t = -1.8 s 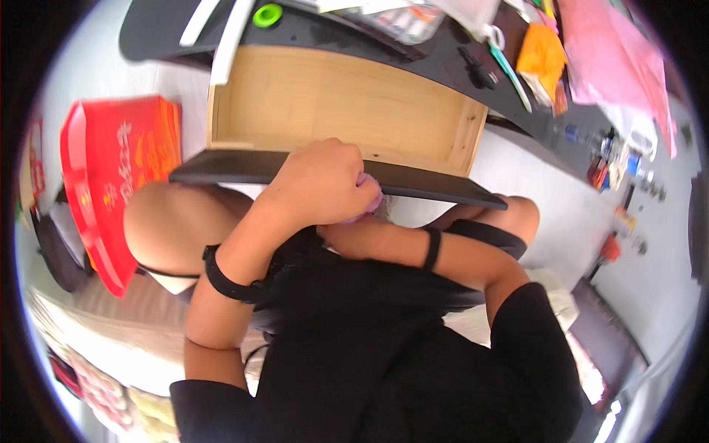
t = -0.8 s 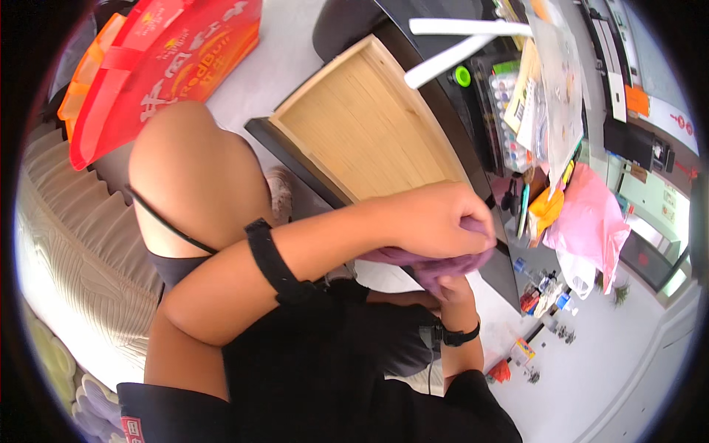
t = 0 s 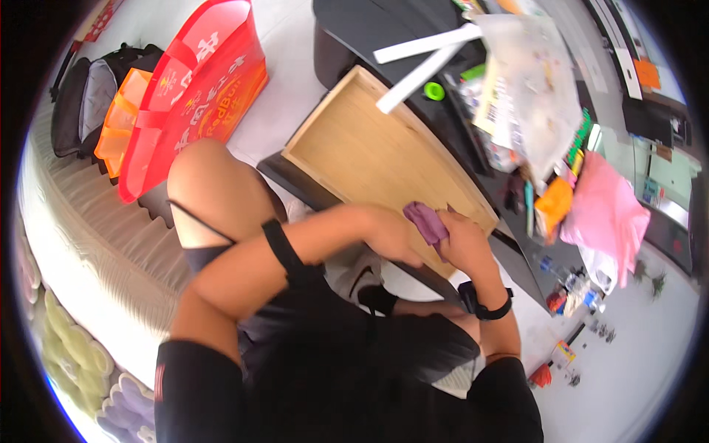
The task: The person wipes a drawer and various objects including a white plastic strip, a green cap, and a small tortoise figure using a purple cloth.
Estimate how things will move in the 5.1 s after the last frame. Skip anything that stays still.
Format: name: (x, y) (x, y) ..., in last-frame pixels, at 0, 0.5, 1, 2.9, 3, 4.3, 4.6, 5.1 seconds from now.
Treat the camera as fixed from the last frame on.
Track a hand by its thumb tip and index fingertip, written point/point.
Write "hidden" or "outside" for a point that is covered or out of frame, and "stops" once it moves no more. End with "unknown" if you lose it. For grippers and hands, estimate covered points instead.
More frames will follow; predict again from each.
purple cloth: (427, 223) (449, 288) (442, 344) (372, 159) (382, 164) (340, 125) (320, 138) (364, 146)
left hand: (417, 265)/(392, 255) (350, 260)/(359, 220) (385, 411)/(392, 381) (363, 271)/(377, 246) (364, 272)/(377, 247) (358, 275)/(383, 250) (356, 283)/(380, 249) (362, 291)/(384, 253)
right hand: (444, 240)/(439, 226) (446, 305)/(459, 285) (471, 346)/(474, 331) (365, 184)/(362, 170) (374, 193)/(371, 177) (332, 137)/(324, 124) (323, 148)/(307, 138) (373, 168)/(357, 154)

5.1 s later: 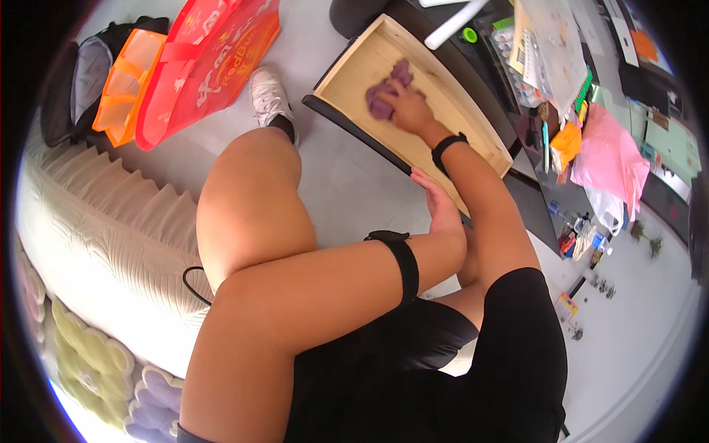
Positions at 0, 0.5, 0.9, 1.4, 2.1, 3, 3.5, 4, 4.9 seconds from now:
purple cloth: (387, 91) (349, 102) (388, 143) (474, 218) (474, 162) (466, 175) (511, 216) (506, 411) (517, 362)
white plastic strip: (455, 23) (455, 23) (455, 23) (455, 23) (455, 23) (465, 12) (592, 193) (552, 399) (505, 373)
left hand: (405, 225)/(421, 187) (407, 208)/(421, 180) (411, 214)/(419, 187) (415, 217)/(431, 193) (415, 212)/(420, 189) (447, 41)/(437, 32) (523, 219)/(501, 230) (476, 410)/(448, 400) (436, 386)/(419, 379)
right hand: (396, 111)/(380, 98) (350, 109)/(338, 107) (390, 145)/(376, 134) (474, 221)/(470, 222) (473, 174)/(474, 170) (489, 168)/(475, 157) (531, 227)/(520, 195) (520, 418)/(556, 387) (547, 361)/(552, 353)

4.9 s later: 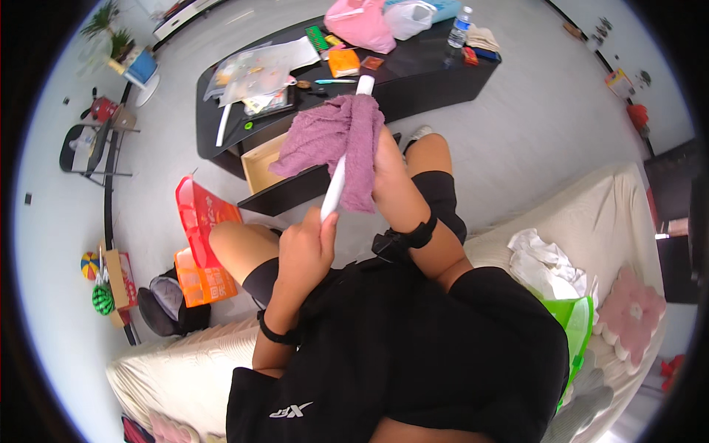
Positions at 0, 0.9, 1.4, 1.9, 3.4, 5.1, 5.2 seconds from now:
purple cloth: (335, 142) (348, 177) (338, 203) (311, 202) (310, 247) (375, 245) (380, 251)
white plastic strip: (347, 153) (331, 178) (341, 187) (302, 217) (277, 221) (349, 275) (352, 282)
left hand: (334, 217)/(323, 227) (317, 240)/(307, 241) (275, 220)/(278, 225) (294, 224)/(271, 206) (276, 227)/(264, 216) (318, 300)/(313, 288) (317, 303)/(309, 292)
right hand: (360, 106)/(340, 106) (335, 146)/(328, 125) (328, 216)/(344, 171) (311, 231)/(314, 188) (293, 222)/(284, 220) (395, 246)/(388, 238) (398, 248)/(391, 240)

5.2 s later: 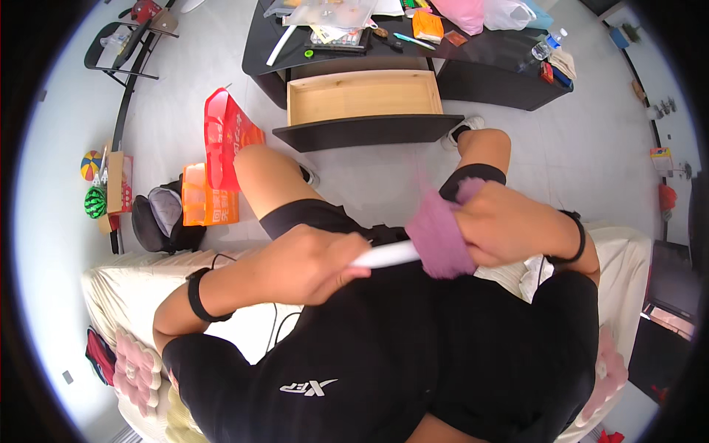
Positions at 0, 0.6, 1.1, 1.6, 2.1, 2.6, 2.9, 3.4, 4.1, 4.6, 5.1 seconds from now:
purple cloth: (441, 233) (517, 166) (398, 143) (379, 151) (376, 154) (373, 155) (372, 154) (369, 155) (388, 120) (384, 101) (419, 166)
white plastic strip: (397, 254) (258, 124) (329, 73) (299, 120) (297, 128) (293, 124) (302, 122) (318, 149) (333, 130) stops
white plastic strip: (280, 44) (280, 44) (280, 44) (280, 44) (280, 44) (280, 44) (280, 44) (280, 44) (274, 39) (335, 76) (473, 115)
left hand: (366, 270)/(359, 255) (233, 170)/(227, 179) (316, 92)/(310, 84) (300, 135)/(298, 131) (305, 129)/(299, 127) (301, 143)/(300, 140) (318, 137)/(315, 133) (308, 150)/(313, 146) (263, 66)/(258, 62) (307, 136)/(305, 129) (396, 196)/(388, 186)
right hand: (460, 237)/(457, 226) (526, 162)/(510, 160) (394, 133)/(385, 139) (386, 147)/(389, 157) (382, 151)/(385, 160) (382, 153)/(384, 161) (380, 153)/(383, 161) (379, 152)/(381, 160) (378, 140)/(389, 124) (366, 116)/(362, 109) (427, 137)/(421, 137)

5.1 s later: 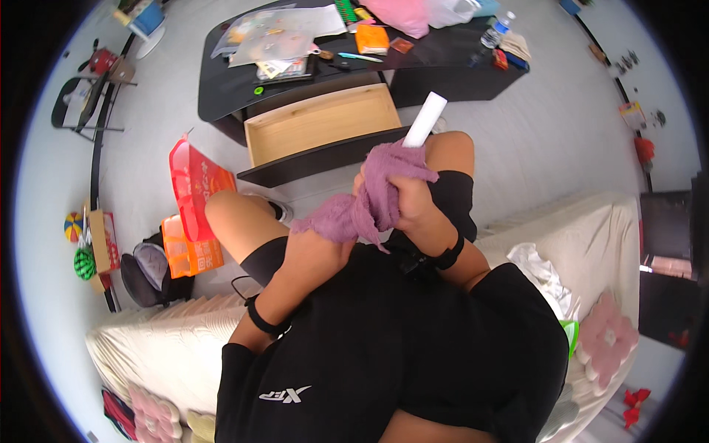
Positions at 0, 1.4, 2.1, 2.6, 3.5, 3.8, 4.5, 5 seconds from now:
purple cloth: (371, 197) (333, 193) (321, 213) (395, 251) (374, 155) (358, 165) stops
white plastic strip: (417, 135) (352, 157) (286, 250) (318, 284) (295, 126) (298, 150) (302, 152) (302, 123)
left hand: (356, 230)/(346, 222) (337, 233)/(323, 229) (306, 235)/(289, 231) (279, 327)/(254, 316) (272, 147)/(270, 141) (277, 161)/(275, 158) (280, 167)/(281, 163) (264, 97)/(251, 100)
right hand: (374, 166)/(369, 168) (325, 185)/(327, 168) (315, 200)/(305, 189) (398, 228)/(391, 213) (369, 148)/(363, 144) (352, 172)/(346, 170) stops

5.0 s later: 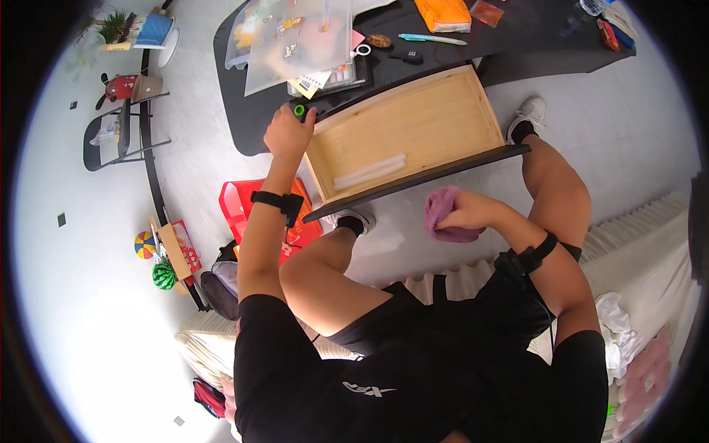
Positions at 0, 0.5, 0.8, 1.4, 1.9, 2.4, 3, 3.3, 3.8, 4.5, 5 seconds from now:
purple cloth: (445, 214) (436, 186) (418, 144) (424, 156) (437, 145) (436, 136) (437, 138) (432, 140) (441, 128) (425, 134) (419, 163)
green cap: (299, 111) (333, 132) (384, 143) hidden hidden (384, 129) (392, 141) (385, 132) (408, 141) (368, 133) (369, 132)
left hand: (312, 108)/(295, 114) (345, 131)/(330, 119) (392, 148)/(391, 121) (400, 158)/(409, 125) (406, 155)/(410, 120) (396, 137)/(394, 103) (405, 153)/(401, 118) (404, 145)/(391, 109) (421, 151)/(400, 123) (388, 132)/(377, 125) (387, 130)/(372, 118)
right hand: (438, 227)/(432, 221) (419, 184)/(411, 166) (408, 139)/(394, 117) (415, 128)/(404, 125) (421, 134)/(412, 122) (432, 128)/(411, 110) (424, 132)/(410, 115) (430, 125)/(415, 109) (412, 137)/(416, 115) (414, 115)/(437, 78) (405, 138)/(392, 130)

